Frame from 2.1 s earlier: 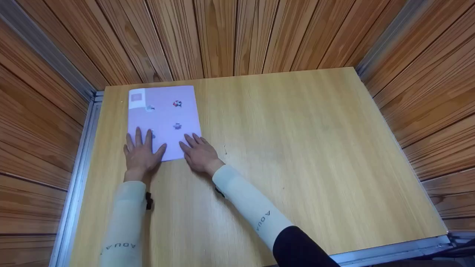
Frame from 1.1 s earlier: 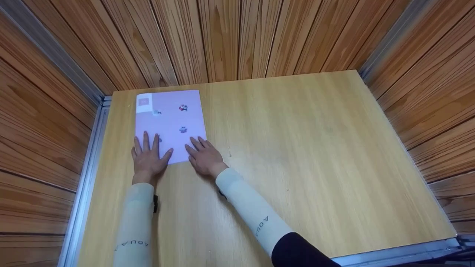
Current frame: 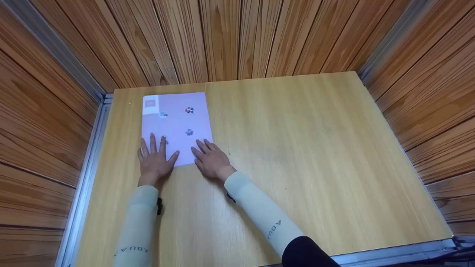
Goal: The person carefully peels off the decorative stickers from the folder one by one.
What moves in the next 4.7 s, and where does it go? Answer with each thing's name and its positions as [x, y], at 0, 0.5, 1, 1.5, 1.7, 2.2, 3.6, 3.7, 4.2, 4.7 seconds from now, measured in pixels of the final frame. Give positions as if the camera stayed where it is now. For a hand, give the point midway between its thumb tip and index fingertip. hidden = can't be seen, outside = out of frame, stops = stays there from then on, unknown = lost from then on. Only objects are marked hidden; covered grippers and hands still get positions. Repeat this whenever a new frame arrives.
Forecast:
pink folder: [177, 130] [178, 130] [179, 131] [183, 131] [185, 131] [190, 133] [210, 136] [212, 137] [222, 138] [229, 141]

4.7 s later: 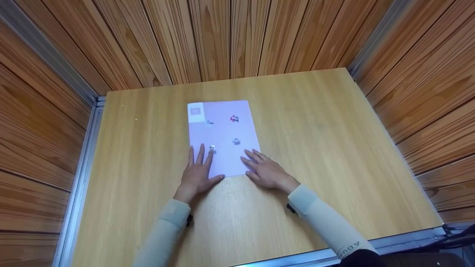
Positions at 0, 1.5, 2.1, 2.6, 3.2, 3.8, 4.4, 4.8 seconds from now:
pink folder: [223, 139] [237, 144] stops
red and white cartoon sticker: [235, 119] [235, 119] [235, 119] [235, 119] [235, 119] [235, 119] [235, 119] [236, 102]
left hand: [222, 163] [233, 170] [228, 157] stops
right hand: [247, 165] [261, 172] [261, 172] [261, 171] [256, 153] [254, 129] [253, 122] [249, 122]

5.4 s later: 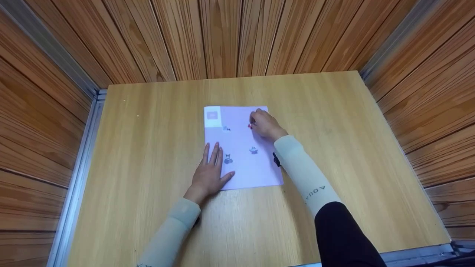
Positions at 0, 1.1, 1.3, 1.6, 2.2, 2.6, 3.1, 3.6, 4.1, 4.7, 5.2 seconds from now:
red and white cartoon sticker: [252, 125] [252, 125] [251, 125] [252, 125] [251, 126] [252, 126] [251, 127] [251, 126] [252, 126] [257, 125] [277, 127]
right hand: [255, 124] [254, 124] [254, 125] [253, 125] [253, 124] [253, 124] [254, 124] [255, 123] [257, 121] [261, 121] [281, 124]

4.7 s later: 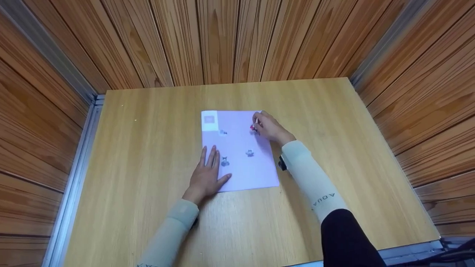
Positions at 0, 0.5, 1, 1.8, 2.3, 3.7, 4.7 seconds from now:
red and white cartoon sticker: [253, 128] [272, 130] [283, 133] stops
right hand: [257, 124] [277, 127] [286, 130] [285, 131] [285, 129] [238, 127] [224, 132]

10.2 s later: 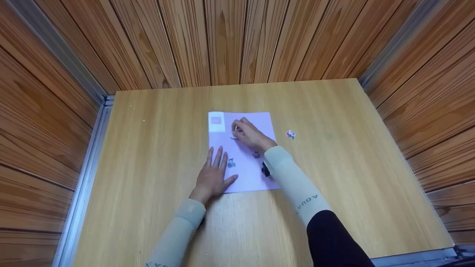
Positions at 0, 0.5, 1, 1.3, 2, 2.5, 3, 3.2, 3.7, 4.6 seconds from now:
pale blue cartoon sticker: [235, 134] [245, 134] [259, 135] [269, 135] [295, 135] [305, 140] [307, 142] [307, 142] [307, 140] hidden
right hand: [236, 133] [246, 132] [261, 132] [271, 132] [297, 134] [308, 138] [311, 141] [312, 141] [312, 137] [290, 139]

